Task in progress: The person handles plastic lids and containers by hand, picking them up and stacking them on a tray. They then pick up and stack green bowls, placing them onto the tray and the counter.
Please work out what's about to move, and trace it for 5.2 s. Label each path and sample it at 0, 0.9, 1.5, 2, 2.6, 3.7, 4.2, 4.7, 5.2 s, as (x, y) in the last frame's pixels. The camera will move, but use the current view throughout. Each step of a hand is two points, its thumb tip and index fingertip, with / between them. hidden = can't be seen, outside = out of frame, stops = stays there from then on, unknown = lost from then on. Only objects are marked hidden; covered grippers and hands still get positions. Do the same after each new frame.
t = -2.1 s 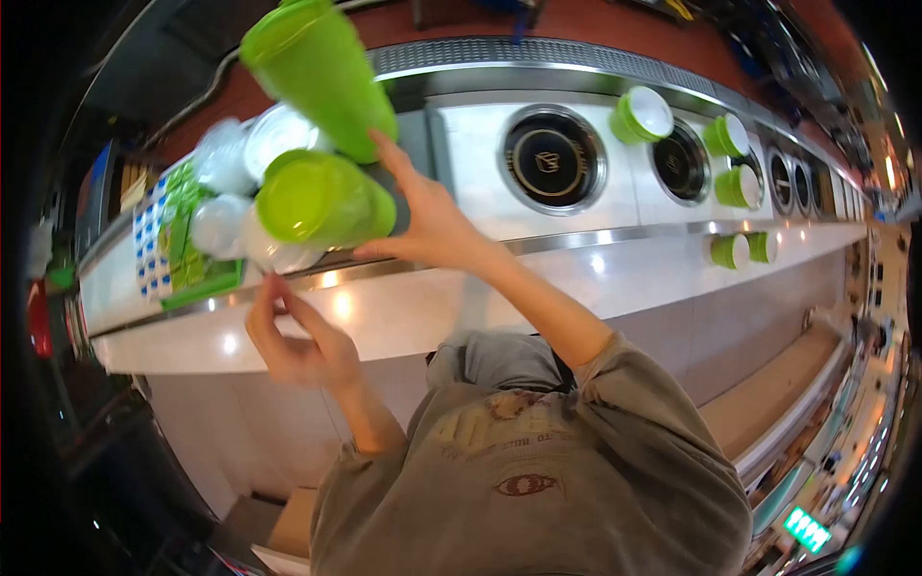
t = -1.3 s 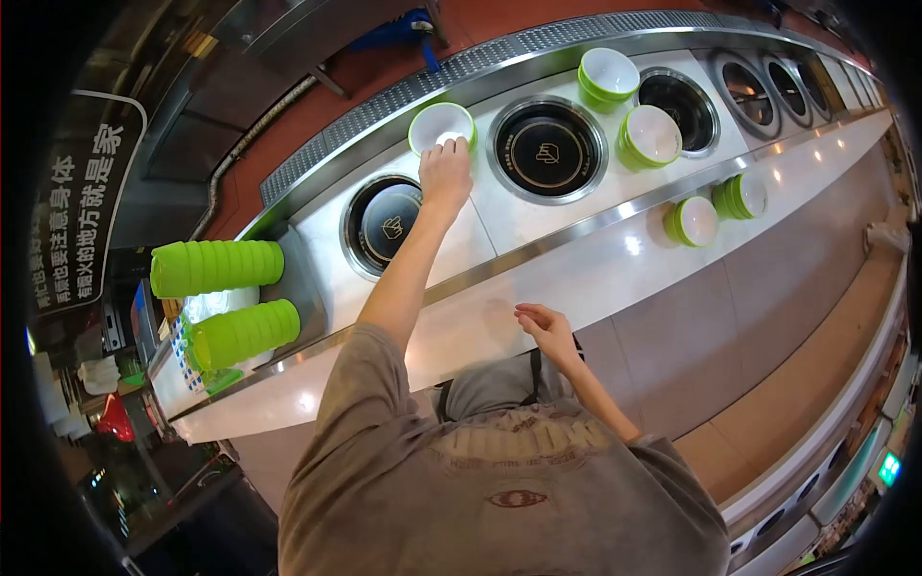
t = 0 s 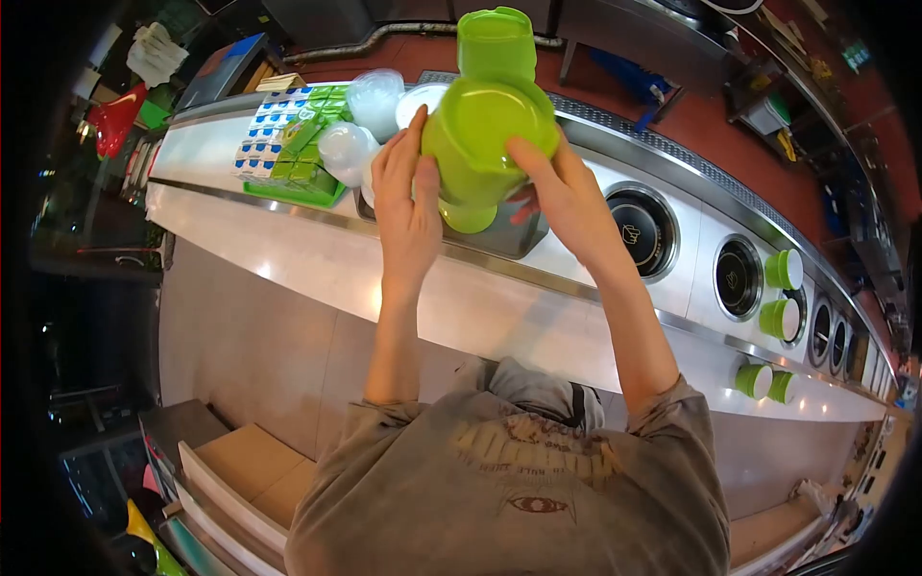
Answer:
short stack of green bowls: (490, 137) (412, 141) stops
short stack of green bowls: (779, 318) (779, 318) (779, 318) (779, 318) (690, 363) (602, 200) (542, 169) (512, 182) (511, 183)
left hand: (435, 156)/(423, 116) (438, 261)/(435, 252) (587, 349)/(588, 329) (680, 408)/(683, 394) (696, 359)/(672, 337) (518, 216)/(513, 190) (506, 243)/(502, 223) (530, 289)/(530, 275) (529, 304)/(533, 293)
right hand: (508, 147)/(518, 129) (582, 278)/(573, 274) (738, 378)/(733, 373) (780, 330)/(774, 326) (691, 386)/(705, 349) (626, 205)/(609, 189) (531, 194)/(572, 159) (512, 214)/(523, 175) (506, 217)/(523, 180)

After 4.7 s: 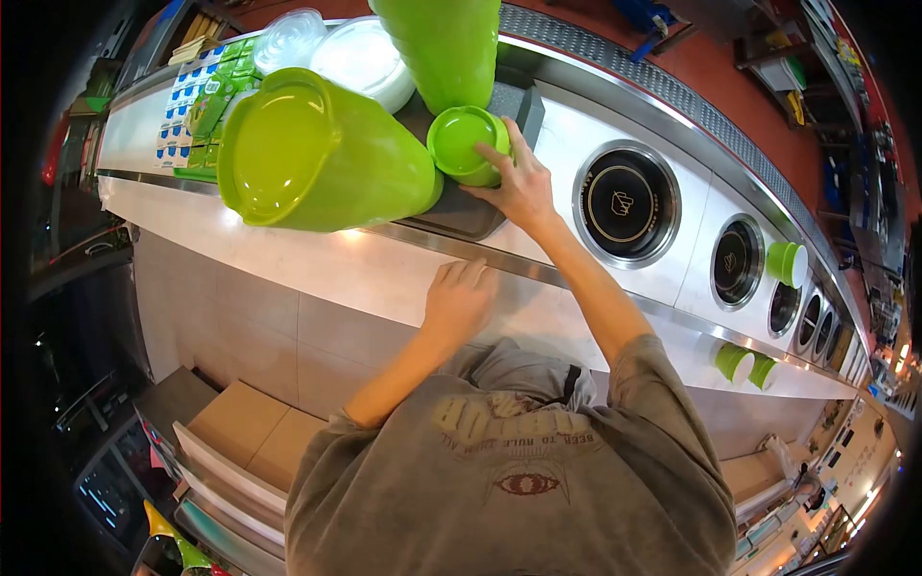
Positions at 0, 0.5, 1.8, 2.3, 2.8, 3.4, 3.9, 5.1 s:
short stack of green bowls: (735, 363) (735, 363) (735, 363) (727, 373) (677, 390) (607, 344) (484, 129) (456, 131)
left hand: (490, 287)/(490, 270) (488, 305)/(493, 292) (594, 343)/(600, 334) (687, 403)/(691, 395) (691, 401)/(669, 361) (598, 378)/(575, 308) (456, 329)/(445, 297) (641, 367)/(642, 353)
right hand: (467, 187)/(481, 139) (460, 191)/(482, 144) (734, 393)/(734, 390) (727, 385)/(725, 375) (675, 415)/(698, 365) (610, 383)/(638, 302) (461, 181)/(515, 125) (746, 382)/(748, 387)

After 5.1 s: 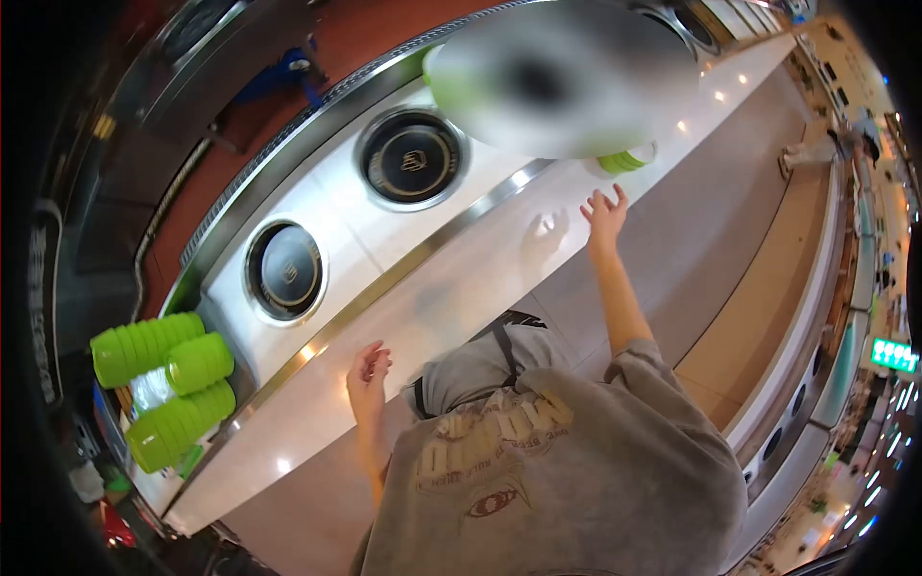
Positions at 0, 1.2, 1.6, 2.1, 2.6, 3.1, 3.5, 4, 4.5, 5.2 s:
short stack of green bowls: (625, 156) (493, 286) (432, 347) (284, 381) (174, 334) (155, 366) (164, 374) stops
short stack of green bowls: (452, 75) (452, 75) (452, 75) (452, 75) (452, 75) (452, 75) (452, 75) (452, 75) (454, 74) (433, 248)
left hand: (382, 356)/(380, 343) (491, 289)/(450, 274) (433, 363)/(384, 343) (263, 426)/(225, 400) (175, 422)/(158, 420) (188, 406)/(173, 402) (208, 410)/(195, 403) (238, 408)/(230, 398) (317, 381)/(311, 369) (421, 321)/(367, 292)
right hand: (592, 191)/(614, 186) (540, 304)/(509, 244) (453, 333)/(427, 304) (283, 407)/(286, 367) (176, 385)/(156, 327) (175, 398)/(136, 354) (190, 401)/(150, 362) (207, 363)/(179, 319) (462, 78)/(481, 90) (453, 269)/(447, 256)

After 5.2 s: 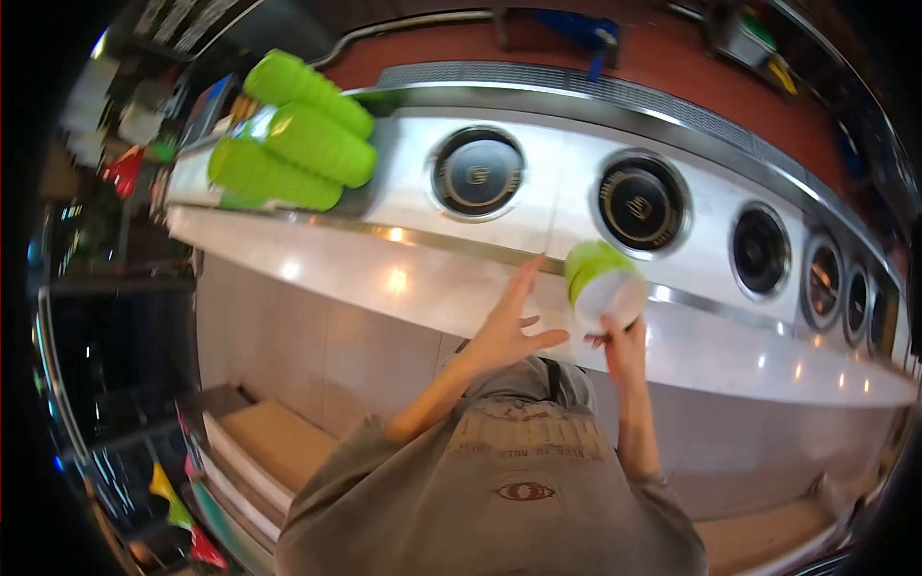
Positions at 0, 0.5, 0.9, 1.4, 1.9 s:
short stack of green bowls: (604, 285) (463, 308) (364, 227) (274, 109) (275, 116)
left hand: (557, 326)/(544, 266) (437, 315)/(445, 270) (301, 245)/(289, 205) (289, 248)/(285, 228) (304, 246)/(306, 232)
right hand: (604, 315)/(607, 301) (505, 312)/(485, 289) (337, 259)/(373, 216) (257, 150)/(254, 100) (267, 157)/(258, 95)

